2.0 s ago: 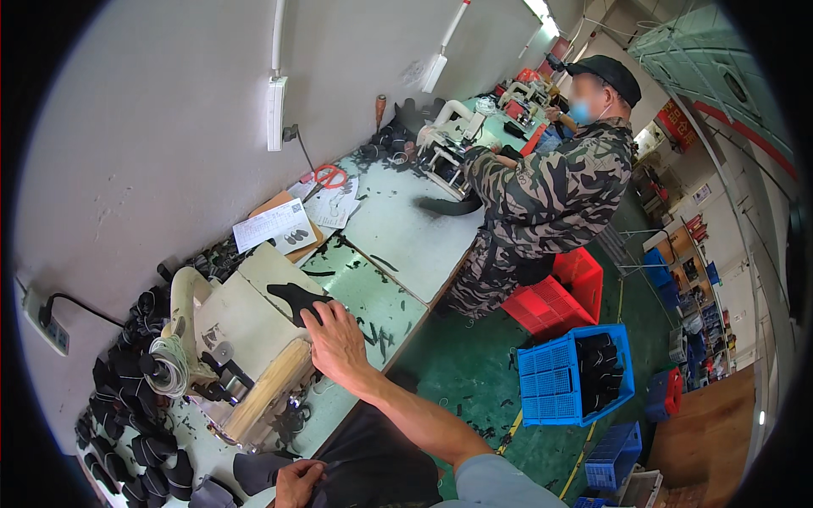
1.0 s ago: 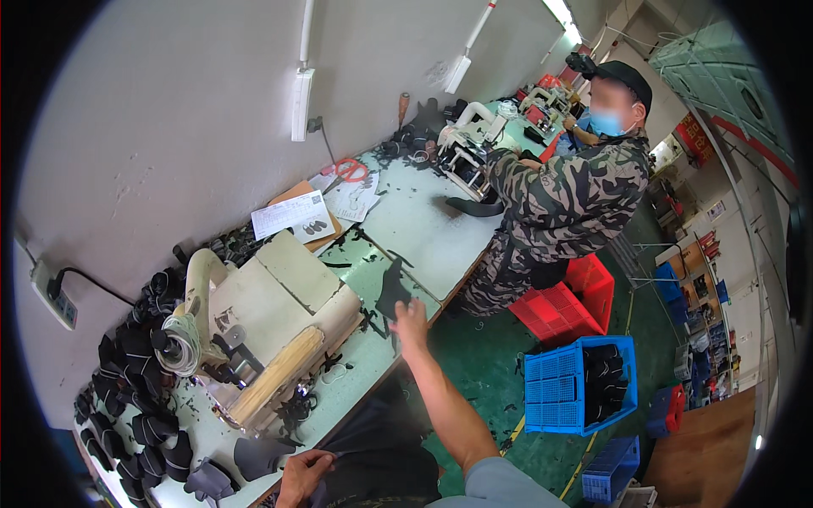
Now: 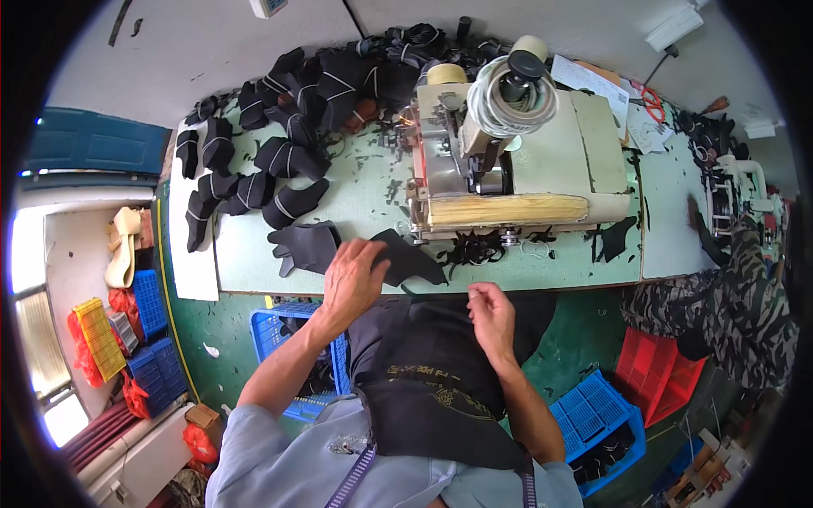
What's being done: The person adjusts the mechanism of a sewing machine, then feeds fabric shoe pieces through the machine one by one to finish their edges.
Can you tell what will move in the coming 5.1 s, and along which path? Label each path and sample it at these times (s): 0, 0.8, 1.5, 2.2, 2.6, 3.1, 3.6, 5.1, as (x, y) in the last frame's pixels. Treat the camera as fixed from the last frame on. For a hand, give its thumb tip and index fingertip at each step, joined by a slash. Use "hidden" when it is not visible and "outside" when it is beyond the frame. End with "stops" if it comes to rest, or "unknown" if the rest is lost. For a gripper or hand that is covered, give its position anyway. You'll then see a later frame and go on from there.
black fabric shoe piece: (404, 259) (416, 287) (459, 232) (505, 236) (524, 246) (468, 260) (466, 260) (521, 243)
left hand: (391, 270)/(386, 250) (401, 262)/(405, 254) (446, 200)/(441, 192) (453, 218)/(449, 214) (472, 286)/(470, 266) (452, 231)/(462, 231) (453, 249)/(461, 246) (480, 280)/(494, 222)
right hand: (472, 292)/(470, 290) (437, 288)/(437, 273) (487, 247)/(488, 238) (504, 267)/(520, 248) (502, 267)/(522, 241) (473, 289)/(496, 286) (464, 294)/(491, 267) (550, 269)/(548, 270)

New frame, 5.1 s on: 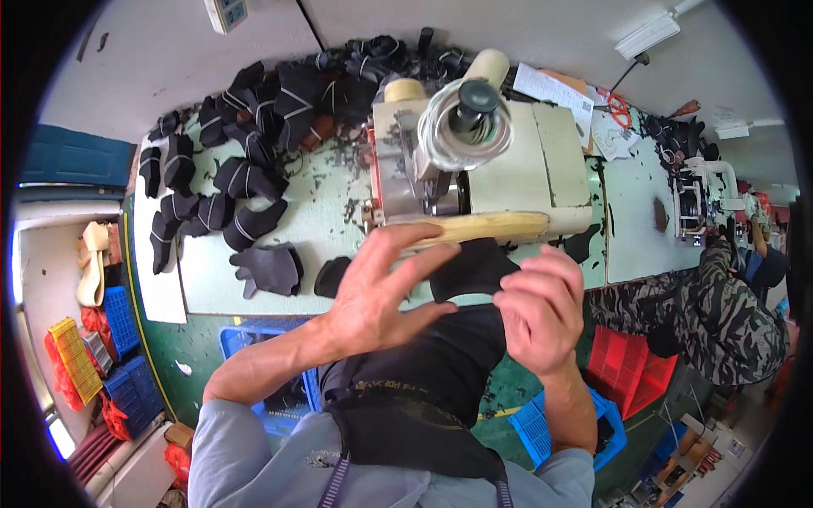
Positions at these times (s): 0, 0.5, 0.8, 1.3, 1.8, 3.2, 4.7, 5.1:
black fabric shoe piece: (473, 269) (475, 316) (471, 324) (464, 321) (530, 151) stops
stack of black fabric shoe pieces: (333, 277) (333, 277) (333, 277) (333, 277) (333, 277) (333, 277) (365, 355) (350, 325)
left hand: (435, 303)/(445, 249) (451, 331)/(465, 316) (461, 330)/(471, 306) (454, 319)/(457, 305) (402, 301)/(407, 287) (349, 328)/(355, 323) (362, 358)/(341, 290) (331, 349)/(336, 260)
right hand: (504, 291)/(502, 294) (496, 330)/(499, 338) (483, 321)/(491, 314) (472, 324)/(471, 315) (558, 209)/(559, 202) (527, 255)/(527, 243) (388, 373)/(368, 350) (376, 345)/(355, 344)

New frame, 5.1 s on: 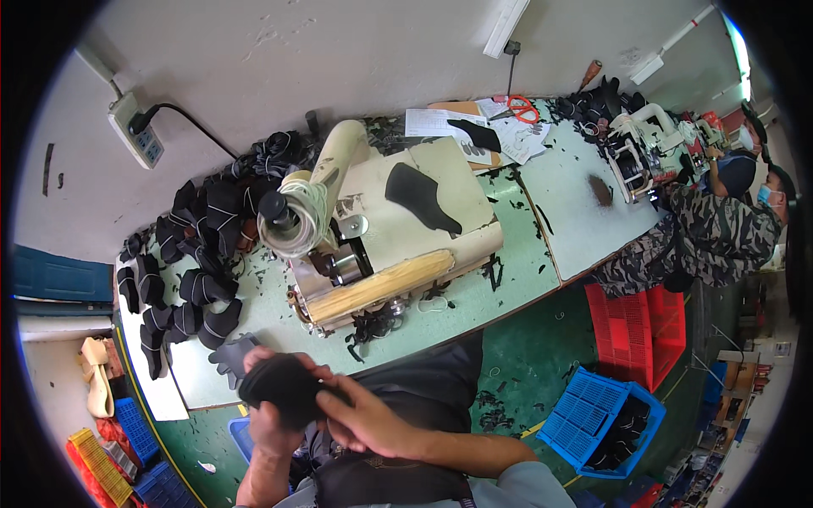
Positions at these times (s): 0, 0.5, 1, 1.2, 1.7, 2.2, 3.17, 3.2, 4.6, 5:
stack of black fabric shoe pieces: (287, 390) (271, 357) (294, 387) (303, 388) (300, 360) (321, 334) (337, 318) (337, 318) (344, 312) (348, 312)
left hand: (261, 407)/(264, 341) (239, 366)/(255, 319) (284, 382)/(281, 353) (300, 389)/(294, 355) (295, 362)/(299, 326) (315, 310)/(313, 300) (320, 293)/(315, 288) stops
right hand: (316, 403)/(308, 406) (306, 366)/(302, 365) (322, 395)/(315, 379) (324, 394)/(314, 367) (323, 365)/(320, 353) (345, 333)/(340, 325) (376, 311)/(365, 301) (376, 309)/(365, 300) (382, 308)/(372, 295) (384, 310)/(376, 296)

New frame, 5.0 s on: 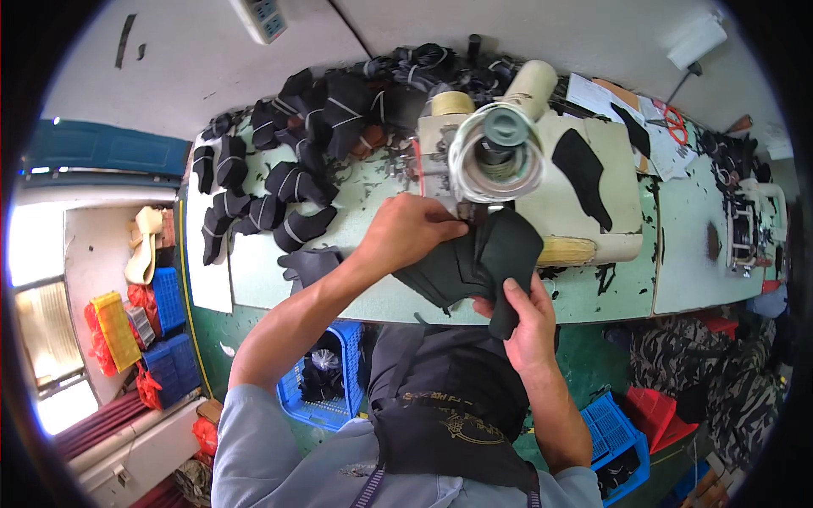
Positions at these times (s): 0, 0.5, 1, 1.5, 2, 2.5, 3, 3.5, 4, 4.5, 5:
stack of black fabric shoe pieces: (467, 265) (471, 264) (475, 261) (495, 257) (477, 352) (449, 396) (433, 292) (414, 270) (417, 268) (419, 264) (421, 294)
round black machine adjustment knob: (504, 126) (504, 126) (504, 126) (504, 126) (504, 126) (504, 126) (504, 126) (509, 130) (513, 129) (521, 128) (521, 128)
left hand: (444, 235)/(437, 222) (453, 235)/(449, 226) (448, 233)/(441, 221) (440, 234)/(437, 224) (444, 352)/(472, 316) (433, 394)/(444, 359) (441, 280)/(445, 265) (436, 245)/(430, 240) (436, 237)/(431, 234) (441, 230)/(434, 227) (443, 262)/(434, 252)
right hand: (509, 279)/(502, 259) (512, 281)/(505, 261) (518, 283)/(510, 262) (521, 286)/(512, 264) (481, 366)/(475, 343) (448, 400)/(450, 367) (540, 249)/(538, 217) (497, 148)/(473, 111) (479, 167)/(477, 120) (529, 210)/(535, 190) (550, 253)/(543, 237)

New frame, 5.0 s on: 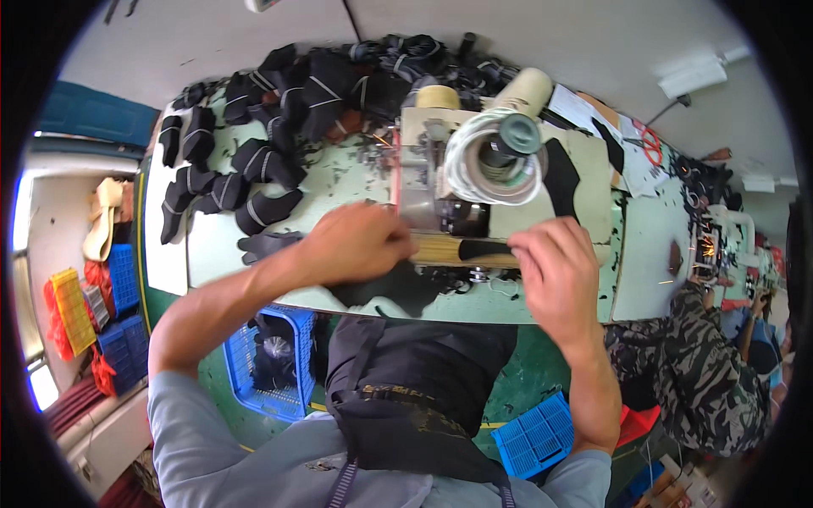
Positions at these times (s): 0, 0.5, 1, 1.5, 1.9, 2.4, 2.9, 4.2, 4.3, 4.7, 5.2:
stack of black fabric shoe pieces: (387, 287) hidden hidden hidden hidden hidden (387, 328) (393, 271) (392, 267) (391, 255) (388, 255)
black fabric shoe piece: (488, 249) (473, 300) (473, 325) (557, 161) hidden hidden hidden (560, 168) (560, 168) hidden hidden
black fabric shoe piece: hidden hidden hidden hidden hidden hidden hidden (519, 256) (522, 245) (564, 177) (564, 177)
round black machine adjustment knob: (520, 133) (520, 133) (520, 133) (520, 133) (520, 133) (468, 141) (497, 140) (516, 133) stops
left hand: (413, 255)/(403, 245) (462, 332)/(469, 315) (451, 317)/(456, 305) (418, 384)/(422, 371) (400, 409)/(421, 390) (398, 400)/(425, 381) (399, 341)/(407, 323) (401, 249)/(398, 237) (405, 244)/(396, 235) (405, 231)/(395, 227) (405, 229)/(397, 226)
right hand: (522, 255)/(517, 239) (502, 322)/(496, 322) (475, 321)/(482, 311) (564, 211)/(561, 200) (517, 161)/(514, 91) (468, 168)/(462, 119) (485, 165)/(487, 109) (535, 274)/(534, 277) (546, 263)/(543, 264) (577, 196)/(577, 162) (499, 163)/(482, 111)

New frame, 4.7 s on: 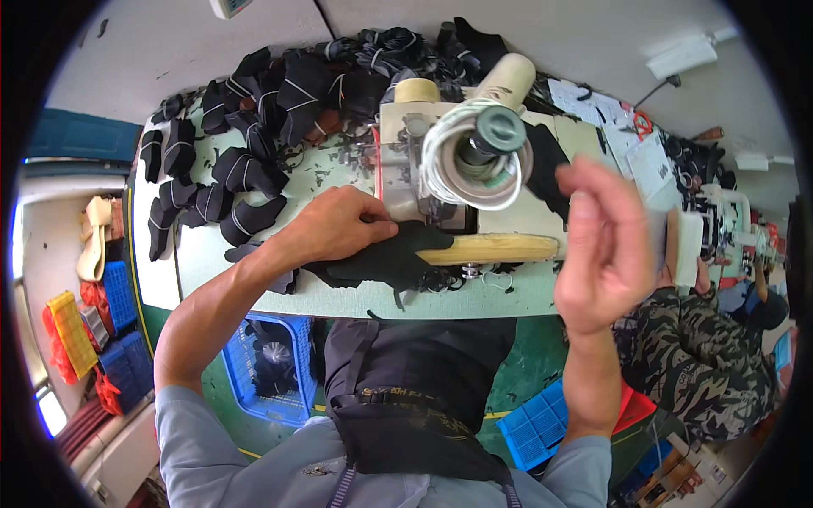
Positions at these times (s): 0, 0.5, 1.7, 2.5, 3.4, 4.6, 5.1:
stack of black fabric shoe pieces: (377, 258) (374, 258) (382, 261) (385, 260) (385, 258) (402, 252) (389, 257)
left hand: (390, 232)/(380, 228) (390, 230)/(382, 227) (398, 236)/(388, 232) (401, 231)/(389, 227) (396, 231)/(391, 224) (413, 220)/(404, 212) (406, 227)/(398, 217)
right hand: (566, 190)/(564, 155) (477, 164)/(456, 107) (521, 245)/(519, 235) (511, 243)/(501, 226) (524, 240)/(507, 226) (515, 244)/(489, 227) (519, 249)/(495, 231)

